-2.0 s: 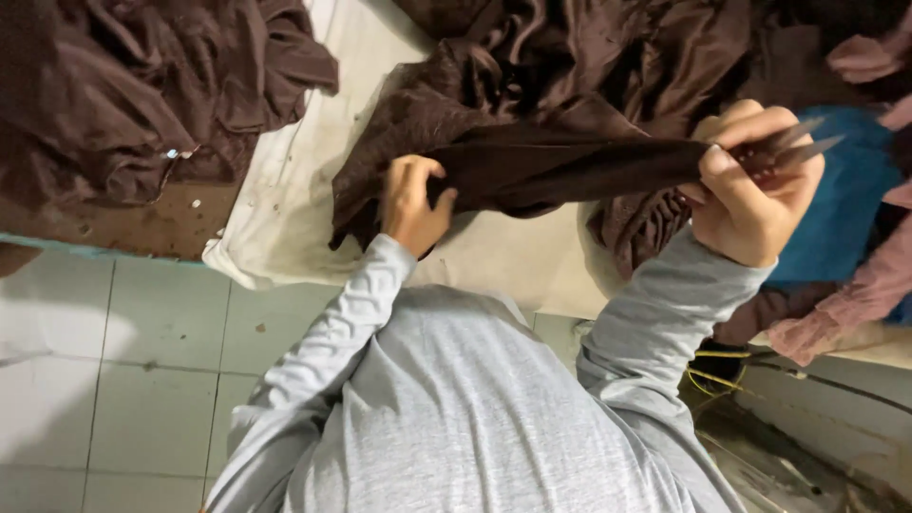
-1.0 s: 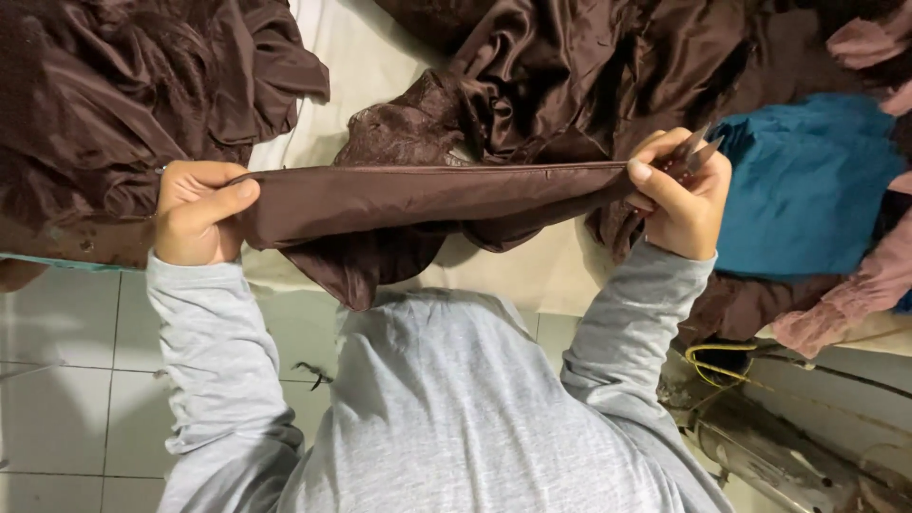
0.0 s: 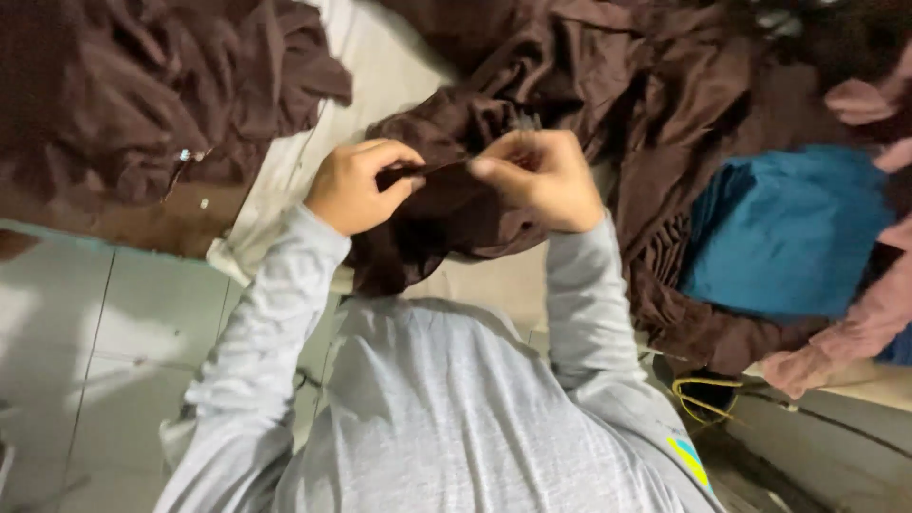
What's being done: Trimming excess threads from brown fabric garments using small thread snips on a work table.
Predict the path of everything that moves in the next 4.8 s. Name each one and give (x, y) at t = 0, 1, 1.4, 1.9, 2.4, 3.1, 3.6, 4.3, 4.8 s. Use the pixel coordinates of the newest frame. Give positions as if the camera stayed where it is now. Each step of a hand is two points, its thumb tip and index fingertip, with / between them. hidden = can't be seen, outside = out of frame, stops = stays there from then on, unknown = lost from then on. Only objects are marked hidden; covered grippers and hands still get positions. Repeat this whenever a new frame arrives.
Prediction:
small thread snips: (526, 138) (750, 170) (698, 167) (687, 224) (676, 250) (402, 154) (685, 242) (691, 253) (655, 252)
brown satin garment: (492, 157) (480, 154) (420, 141) (440, 124) (425, 138) (423, 106) (446, 165) (390, 151) (388, 161)
left hand: (410, 179)/(418, 159) (169, 139)/(191, 138) (254, 181)/(245, 129) (265, 89)/(258, 106) (247, 62)/(258, 86) (347, 176)/(341, 158) (297, 170)/(311, 147) (137, 55)/(127, 49) (132, 26)/(83, 60)
right hand: (474, 169)/(478, 163) (721, 133)/(715, 183) (673, 127)/(669, 183) (672, 190)/(665, 227) (657, 209)/(641, 251) (373, 156)/(377, 166) (717, 217)/(680, 223) (692, 240)/(665, 254) (653, 235)/(633, 261)

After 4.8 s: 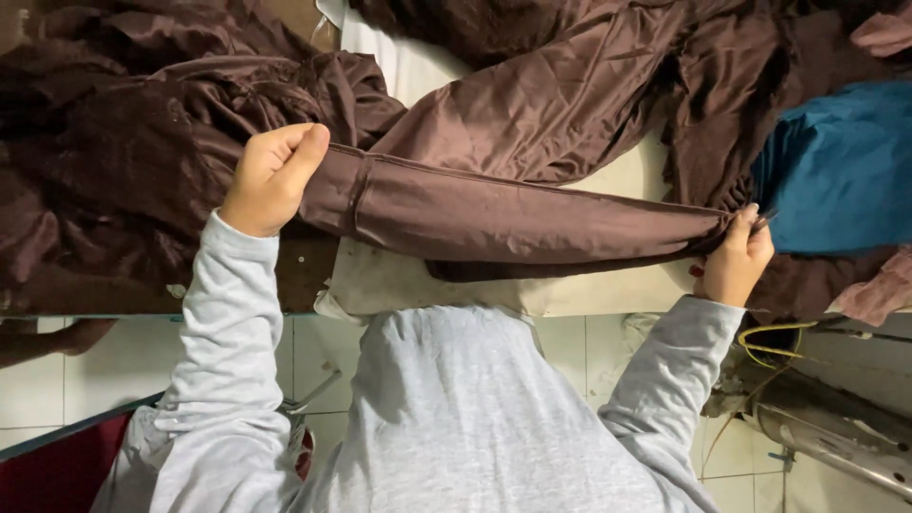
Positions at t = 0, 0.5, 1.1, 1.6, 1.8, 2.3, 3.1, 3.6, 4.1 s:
small thread snips: (760, 222) (743, 207) (714, 181) (836, 233) (743, 232) (532, 243) (539, 239) hidden hidden
brown satin garment: (520, 192) (533, 176) (537, 180) (545, 187) (530, 183) (573, 146) (564, 153) (591, 169) (547, 197)
left hand: (323, 129)/(284, 167) (405, 175)/(416, 174) (424, 179)/(407, 179) (362, 173)/(356, 173) (379, 180)/(381, 180) (441, 206)/(435, 205) (467, 222)/(461, 222) (464, 249)/(436, 246) (314, 222)/(315, 219)
right hand: (754, 207)/(738, 234) (733, 196)/(728, 189) (668, 180)/(671, 191) (806, 203)/(796, 233) (724, 212)/(720, 234) (518, 240)/(529, 212) (516, 238)/(522, 216) (808, 149)/(814, 149) (881, 161)/(889, 175)

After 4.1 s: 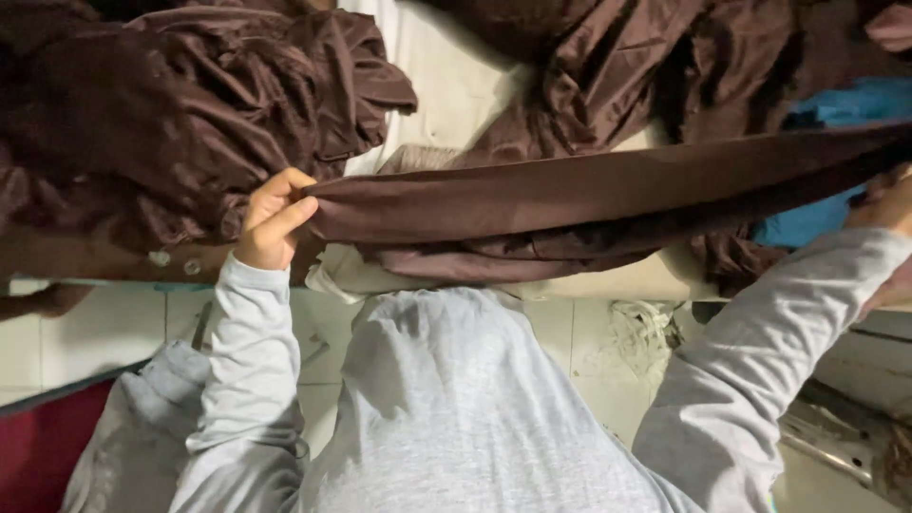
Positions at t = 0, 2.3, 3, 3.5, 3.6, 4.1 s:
small thread snips: hidden (597, 210) outside (468, 222) (473, 240) (602, 266)
brown satin garment: (556, 185) (177, 113) (184, 93) (181, 75) (162, 133) (162, 133)
brown satin garment: hidden outside outside outside outside (495, 122)
left hand: (312, 199)/(313, 195) (56, 46)/(9, 19) (379, 233)/(383, 200) (303, 151)/(278, 147) (375, 164)/(367, 109) (452, 225)/(441, 199)
right hand: (885, 165)/(892, 179) (600, 155)/(576, 162) outside (451, 223)/(466, 234) (460, 236)/(471, 245) (574, 281)/(590, 253)

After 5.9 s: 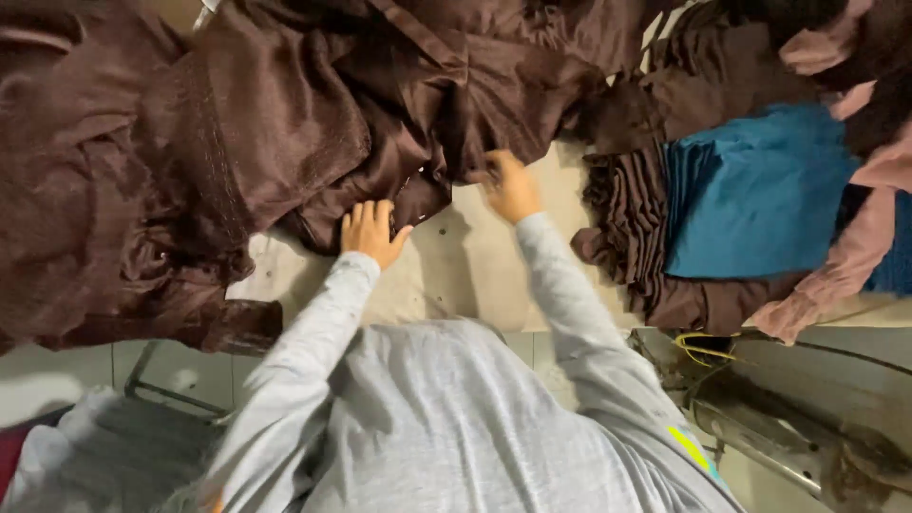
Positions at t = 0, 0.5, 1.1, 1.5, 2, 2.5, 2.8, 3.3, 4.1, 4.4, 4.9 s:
small thread snips: hidden hidden (421, 247) (363, 170) (280, 238) (269, 201) (320, 277) (302, 298) (325, 267) (320, 242) (385, 177)
brown satin garment: (392, 128) (377, 165) (275, 206) (197, 206) (143, 206) (118, 220) (136, 237) (149, 251) (200, 235) (170, 238) (266, 224)
left hand: (409, 224)/(385, 199) (357, 254)/(342, 264) (320, 262)/(332, 246) (242, 238)/(265, 232) (234, 245)/(249, 244) (249, 252)/(251, 250) (228, 252)/(240, 258) (241, 271)/(252, 276) (132, 260)/(142, 263) (282, 320)/(221, 247) (294, 249)/(313, 240)
right hand: (476, 173)/(491, 149) (464, 243)/(469, 237) (386, 259)/(395, 260) (360, 185)/(346, 169) (240, 238)/(241, 238) (241, 204)/(231, 184) (306, 279)/(313, 252) (277, 297)/(299, 286) (300, 268)/(300, 262) (306, 269)/(308, 264) (363, 190)/(360, 165)

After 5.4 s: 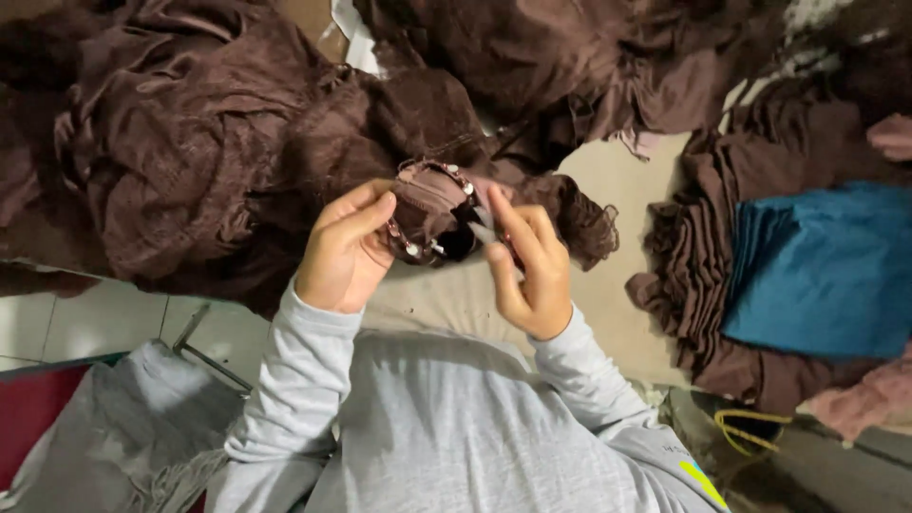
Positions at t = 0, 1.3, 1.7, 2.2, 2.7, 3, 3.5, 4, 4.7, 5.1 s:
small thread snips: (492, 231) (444, 217) (470, 202) (472, 260) (443, 256) (439, 278) (467, 241) (440, 218) (427, 239) (450, 268)
brown satin garment: (428, 164) (396, 148) (396, 151) (372, 169) (397, 162) (392, 163) (397, 171) (403, 160) (396, 178) (387, 190)
left hand: (392, 195)/(412, 186) (364, 202)/(379, 184) (361, 198)/(379, 184) (347, 195)/(364, 181) (370, 196)/(384, 182) (366, 185)/(379, 172) (376, 194)/(389, 180) (382, 196)/(394, 180) (374, 210)/(388, 197) (359, 218)/(374, 205)
right hand: (495, 245)/(499, 191) (420, 224)/(436, 199) (435, 227)/(455, 162) (451, 270)/(469, 282) (411, 226)/(415, 209) (414, 283)/(405, 273) (459, 245)/(463, 207) (437, 218)/(441, 198) (431, 236)/(425, 223) (424, 270)/(442, 228)

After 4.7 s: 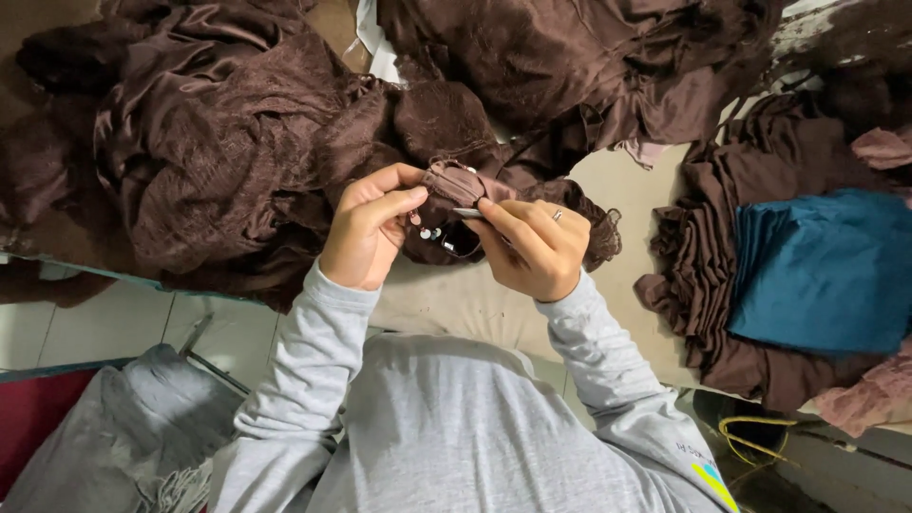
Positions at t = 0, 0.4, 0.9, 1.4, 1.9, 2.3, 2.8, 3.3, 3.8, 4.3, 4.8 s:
small thread snips: (477, 215) (498, 242) (467, 251) (501, 326) (499, 244) (496, 234) (484, 226) (467, 219) (525, 224) (504, 181) (585, 260)
brown satin garment: (449, 160) (438, 172) (446, 178) (454, 181) (432, 196) (432, 178) (445, 165) (444, 157) (443, 170) (430, 171) (418, 169)
left hand: (429, 189)/(440, 178) (413, 197)/(424, 187) (411, 184)/(423, 169) (376, 162)/(389, 154) (415, 258)/(424, 239) (420, 254)/(433, 244) (431, 210)/(445, 205) (437, 220)/(453, 214) (415, 227)/(436, 224) (407, 216)/(427, 204) (387, 226)/(413, 200)
right hand: (480, 213)/(478, 199) (473, 245)/(492, 205) (440, 242)/(453, 227) (482, 309)/(509, 333) (444, 257)/(459, 192) (437, 237)/(440, 229) (482, 233)/(494, 190) (473, 225)/(469, 216) (469, 232)/(484, 183) (456, 183)/(458, 183) (570, 260)/(575, 273)

